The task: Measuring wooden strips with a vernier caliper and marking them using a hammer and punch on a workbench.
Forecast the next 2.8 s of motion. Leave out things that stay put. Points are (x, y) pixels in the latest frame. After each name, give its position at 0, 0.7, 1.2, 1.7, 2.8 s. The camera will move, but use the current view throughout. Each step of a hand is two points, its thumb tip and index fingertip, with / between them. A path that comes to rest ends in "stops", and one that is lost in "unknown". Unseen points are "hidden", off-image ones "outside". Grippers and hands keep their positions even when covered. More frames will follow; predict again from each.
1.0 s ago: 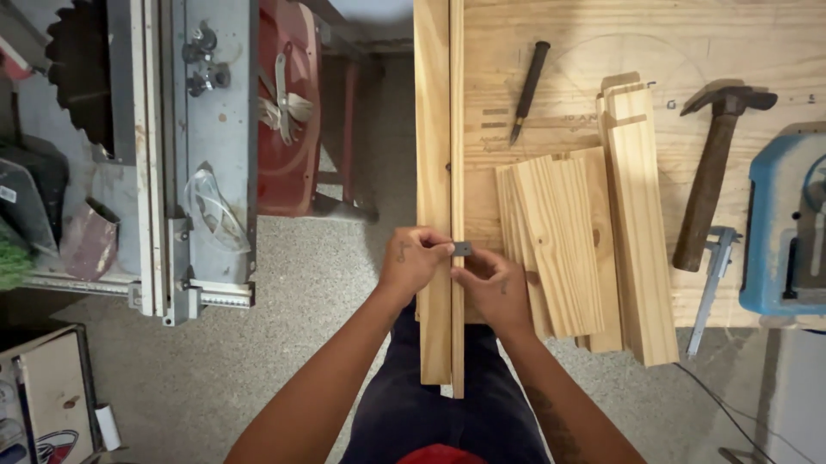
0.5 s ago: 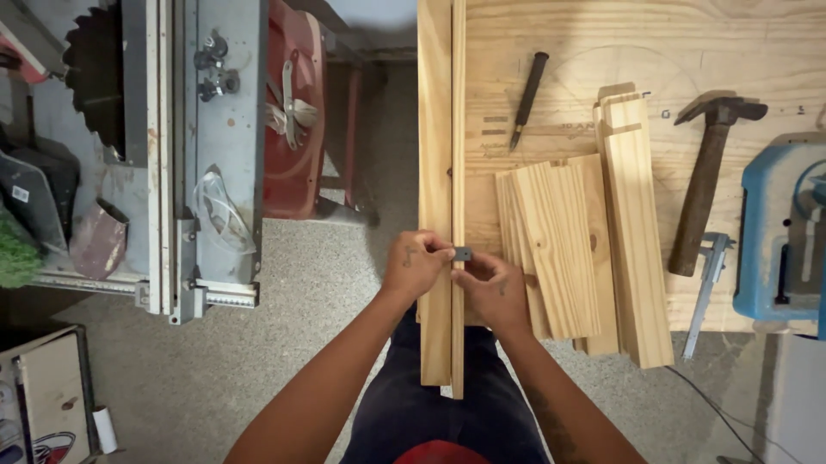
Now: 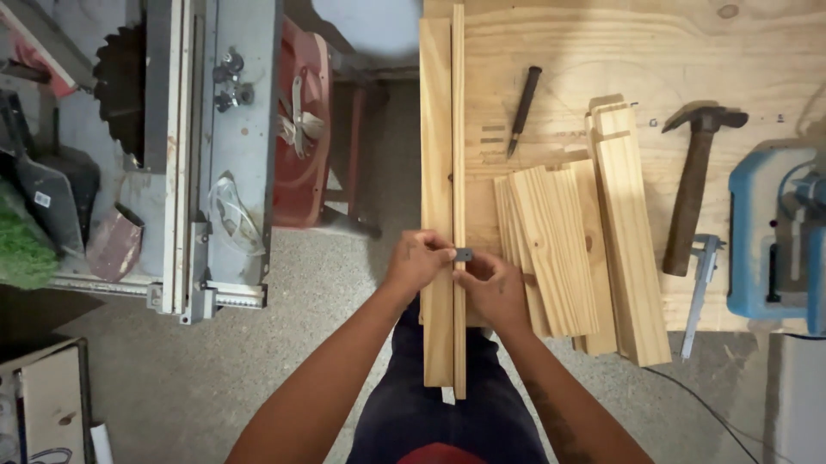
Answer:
small grey metal plate: (463, 255) (463, 252) (469, 252) (460, 253) outside
left hand: (453, 254)/(453, 247) (455, 252)/(454, 245) (460, 250)/(464, 247) (452, 250)/(441, 240) outside
right hand: (448, 273)/(462, 251) (449, 270)/(465, 254) (451, 264)/(468, 259) (442, 260)/(464, 253) outside

